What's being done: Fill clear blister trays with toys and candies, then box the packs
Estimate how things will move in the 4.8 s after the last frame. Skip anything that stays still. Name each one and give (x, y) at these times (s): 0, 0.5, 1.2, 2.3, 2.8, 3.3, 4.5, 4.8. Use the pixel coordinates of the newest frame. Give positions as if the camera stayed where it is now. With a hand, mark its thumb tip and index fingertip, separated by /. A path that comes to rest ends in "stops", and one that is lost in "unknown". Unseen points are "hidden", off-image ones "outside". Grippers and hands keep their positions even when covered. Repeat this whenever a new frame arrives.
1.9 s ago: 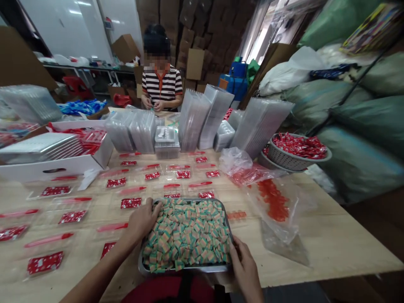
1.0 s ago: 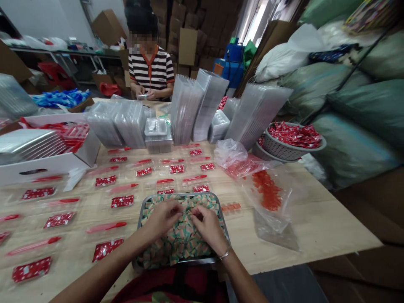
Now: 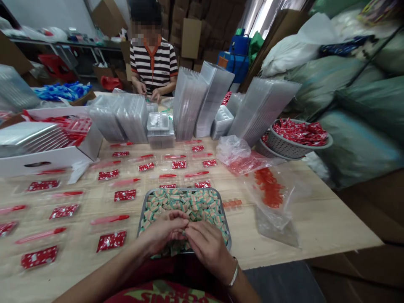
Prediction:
small green and tan eraser: (187, 224) (190, 222) (180, 216) (180, 214) (183, 212) (162, 170) stops
left hand: (190, 222)/(187, 220) (192, 227)/(193, 226) (180, 217)/(179, 214) (181, 215)/(179, 210) (183, 215)/(182, 209) (160, 208)/(159, 194) (168, 177)/(167, 171) (165, 204)/(167, 208)
right hand: (192, 236)/(183, 236) (192, 227)/(189, 231) (185, 219)/(185, 221) (182, 214)/(183, 216) (185, 212)/(186, 213) (164, 174)/(163, 174) (175, 207)/(172, 210) (173, 210)/(170, 208)

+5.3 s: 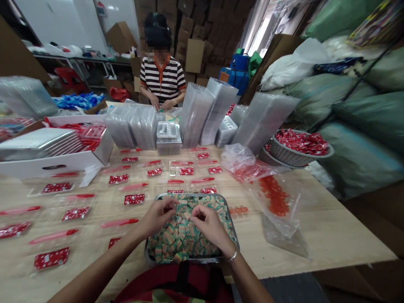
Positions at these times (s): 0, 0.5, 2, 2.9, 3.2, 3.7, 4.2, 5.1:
small green and tan eraser: hidden (179, 212) hidden (185, 222) (181, 221) (182, 214) (182, 216) (205, 169)
left hand: (177, 211)/(179, 208) (181, 215)/(182, 211) (179, 217)/(176, 213) (181, 219)/(178, 218) (179, 222)/(176, 217) (180, 213)/(179, 209) (180, 215)/(179, 212) (165, 205)/(161, 198)
right hand: (192, 217)/(193, 219) (180, 220)/(179, 214) (182, 225)/(182, 228) (185, 220)/(186, 222) (183, 214)/(181, 215) (186, 214)/(182, 218) (184, 217)/(182, 217) (201, 170)/(201, 171)

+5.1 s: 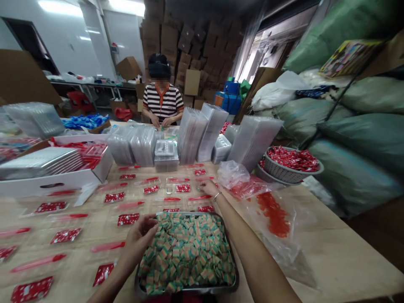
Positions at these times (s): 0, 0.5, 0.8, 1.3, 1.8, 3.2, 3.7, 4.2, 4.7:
small green and tan eraser: hidden hidden hidden (179, 230) (177, 233) (176, 238) hidden hidden hidden
left hand: (160, 225)/(157, 217) (176, 219)/(176, 223) (175, 219)/(176, 222) (180, 232)/(181, 228) (174, 232)/(173, 230) (173, 240)/(177, 241) (173, 242)/(172, 238) (171, 238)/(170, 234) (174, 237)/(173, 234)
right hand: (199, 187)/(199, 189) (201, 192)/(197, 193) (189, 226)/(186, 228) (180, 232)/(183, 230) (184, 240)/(183, 242) (180, 242)/(177, 245) (179, 224)/(177, 227) (180, 235)/(179, 241) (184, 221)/(182, 222)

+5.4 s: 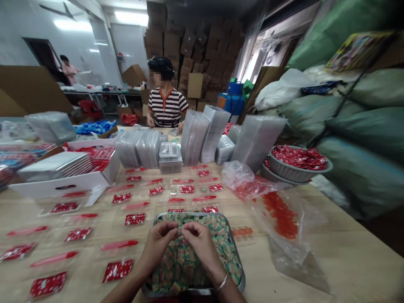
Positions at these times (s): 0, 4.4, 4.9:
small green and tan eraser: (180, 229) (197, 173) (198, 173)
right hand: (181, 230)/(182, 231) (198, 172)/(197, 172) (198, 173)/(196, 174)

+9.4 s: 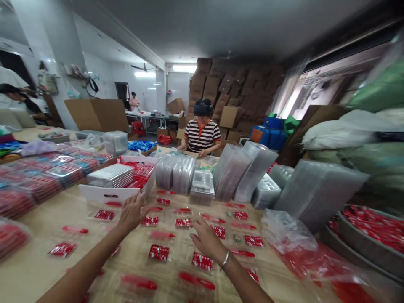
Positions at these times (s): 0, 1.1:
left hand: (147, 208)/(144, 195) (133, 193)/(137, 190)
right hand: (195, 235)/(189, 231) (182, 226)/(178, 224)

